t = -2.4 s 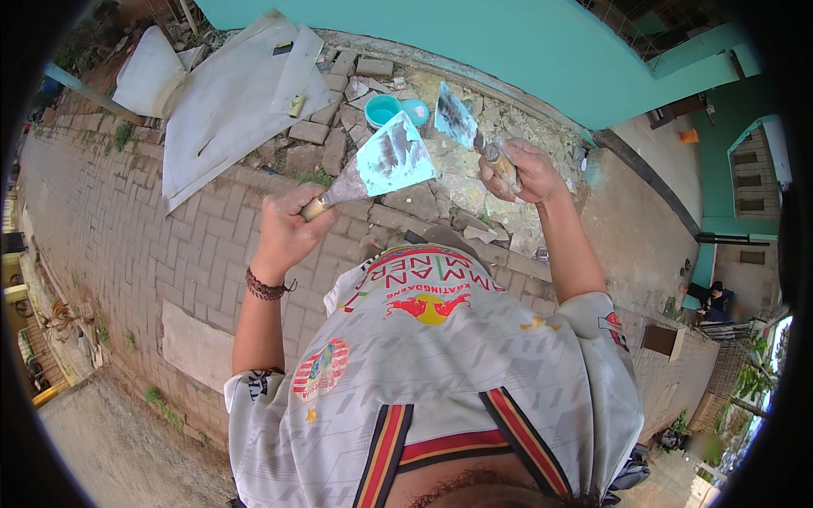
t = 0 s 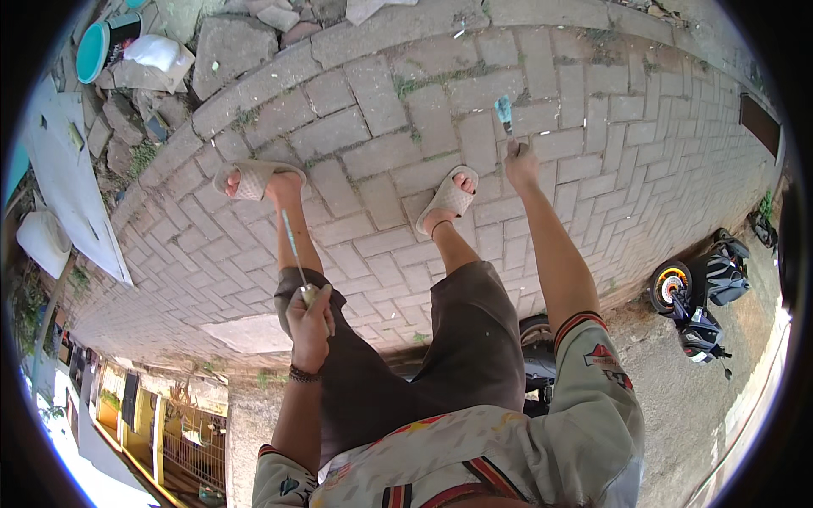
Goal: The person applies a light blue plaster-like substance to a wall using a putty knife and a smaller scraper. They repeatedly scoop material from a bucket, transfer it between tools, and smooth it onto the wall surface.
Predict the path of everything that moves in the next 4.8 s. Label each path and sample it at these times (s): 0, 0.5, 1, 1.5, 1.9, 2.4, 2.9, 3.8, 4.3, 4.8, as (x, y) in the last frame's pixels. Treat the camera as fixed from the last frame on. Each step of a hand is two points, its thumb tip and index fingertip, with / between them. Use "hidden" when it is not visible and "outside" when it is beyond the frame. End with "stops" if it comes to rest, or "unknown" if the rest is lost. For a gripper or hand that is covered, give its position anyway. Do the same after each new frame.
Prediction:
wide putty knife: (299, 260) (283, 163) (103, 206) (58, 168) (63, 136) (87, 146) (91, 131) (87, 121) stops
small scraper: (506, 122) (359, 99) (93, 206) (59, 158) (62, 128) (90, 141) (95, 124) (91, 115) stops
turquoise bucket lid with white powder: (135, 1) (135, 1) (135, 1) (135, 1) (135, 1) (135, 1) (135, 1) outside outside outside
left hand: (328, 288)/(322, 298) (305, 222)/(321, 221) (103, 232)/(127, 207) (56, 163)/(69, 149) (60, 132)/(68, 128) (90, 136)/(95, 137) (99, 113)/(102, 117) (94, 107)/(97, 111) stops
right hand: (506, 138)/(511, 151) (392, 151)/(381, 163) (107, 258)/(101, 209) (63, 203)/(56, 159) (49, 172)/(61, 136) (171, 32)/(187, 25) (171, 7)/(180, 5) outside outside outside

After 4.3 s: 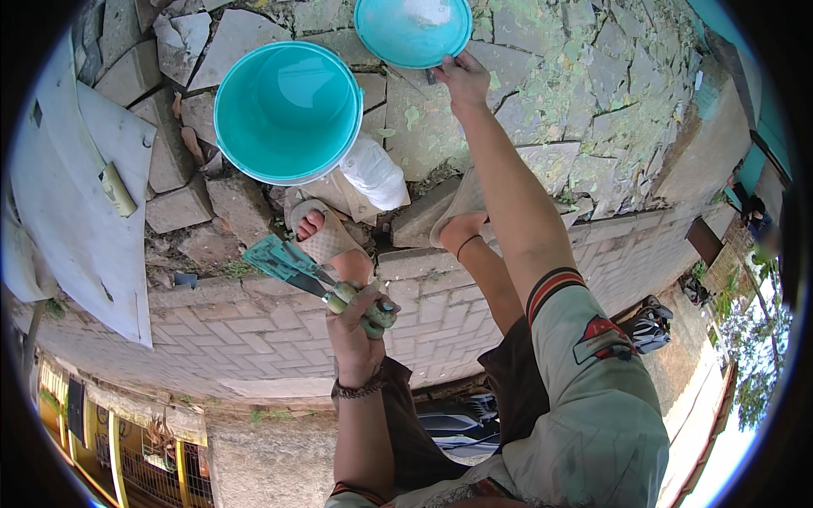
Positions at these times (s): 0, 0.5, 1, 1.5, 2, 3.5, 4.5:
wide putty knife: (295, 273) (297, 272) (300, 275) (301, 274) (308, 271) (293, 274) (176, 160)
small scraper: (319, 273) (320, 270) (322, 273) (324, 273) (325, 268) (312, 271) (195, 151)
turquoise bucket lid with white powder: (413, 25) (432, 33) (427, 46) (388, 59) (292, 112) (283, 122) (286, 126)
left hand: (370, 291)/(362, 287) (370, 289)/(362, 284) (373, 287)/(365, 285) (375, 285)/(366, 284) (380, 279)/(372, 281) (365, 283)/(358, 281) (234, 170)/(237, 159)
right hand: (442, 56)/(444, 45) (461, 69)/(459, 60) (474, 94)/(469, 77) (451, 99)/(443, 79) (375, 118)/(373, 101) (366, 105)/(373, 101) (370, 95)/(364, 104)

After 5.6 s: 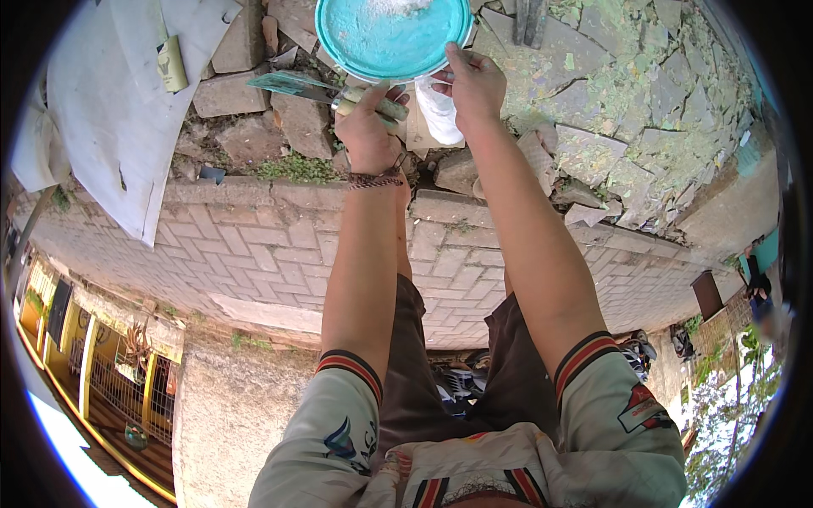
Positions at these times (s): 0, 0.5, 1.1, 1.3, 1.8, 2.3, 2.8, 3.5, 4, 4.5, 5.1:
wide putty knife: (311, 90) (294, 91) (291, 82) (291, 83) (298, 84) (278, 24) (284, 14) (286, 26) hidden hidden hidden
small scraper: (333, 88) (318, 88) (315, 77) (314, 75) (334, 74) (312, 15) (316, 9) (327, 16) hidden hidden hidden
turquoise bucket lid with white powder: (393, 28) (390, 23) (399, 21) (402, 20) (394, 17) (400, 20) (403, 15) (407, 9) (599, 66) hidden hidden
bucket of light blue plaster: (393, 37) (393, 37) (399, 29) (403, 28) (393, 23) (396, 27) (398, 21) (399, 19) (557, 51) hidden hidden
white plastic bag of powder: (438, 112) (438, 112) (438, 112) (438, 112) (438, 112) (438, 112) (436, 106) (555, 143) (631, 310) (625, 378) (643, 353)
left hand: (381, 84)/(382, 84) (366, 82)/(365, 80) (370, 77)/(368, 78) (372, 75)/(367, 78) (401, 60)/(386, 59) (375, 19)/(367, 7) (377, 19)/(374, 6) (386, 2)/(395, 1) (724, 89)/(701, 100) unknown
right hand: (449, 47)/(452, 56) outside outside outside outside (462, 86)/(472, 85) (431, 92)/(439, 90) (552, 169)/(553, 178) (626, 324)/(616, 326) (624, 393)/(612, 393) (640, 368)/(630, 369)

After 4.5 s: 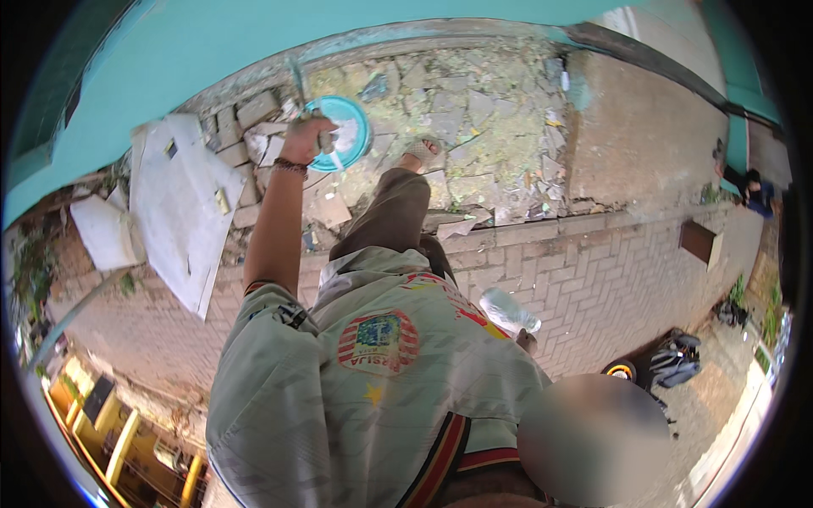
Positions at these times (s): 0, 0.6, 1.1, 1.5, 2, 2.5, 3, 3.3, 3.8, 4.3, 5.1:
wide putty knife: (302, 104) (554, 33) (660, 27) (664, 11) outside outside outside (640, 48) (662, 81) (642, 223) (492, 340)
small scraper: (367, 98) (555, 42) (661, 27) (666, 13) outside outside outside (642, 50) (662, 80) (646, 213) (437, 171)
turquoise bucket lid with white powder: (337, 132) (537, 72) (647, 55) (657, 34) outside outside outside outside outside outside hidden
bucket of light blue plaster: (342, 133) (534, 79) (644, 62) (652, 38) (618, 2) outside outside outside outside outside hidden
white plastic bag of powder: (508, 311) (552, 298) (645, 239) (697, 163) (678, 67) (634, 20) (624, 18) (625, 16) (625, 16) (625, 16) hidden
left hand: (332, 122)/(331, 121) (551, 64)/(549, 58) (657, 51)/(656, 45) (668, 34)/(664, 29) (637, 1)/outside outside (626, 0)/outside (655, 63)/(654, 62) (671, 88)/(667, 95) (654, 218)/(647, 199) (491, 337)/(502, 329)
right hand: (524, 327)/(521, 336) (559, 312)/(552, 319) (645, 250)/(640, 256) (701, 177)/(700, 185) (683, 79)/(684, 83) (637, 26)/(636, 28) (626, 13)/(625, 16) (638, 25)/(639, 33) (667, 82)/(663, 94) (660, 213)/(648, 204) (458, 173)/(451, 155)

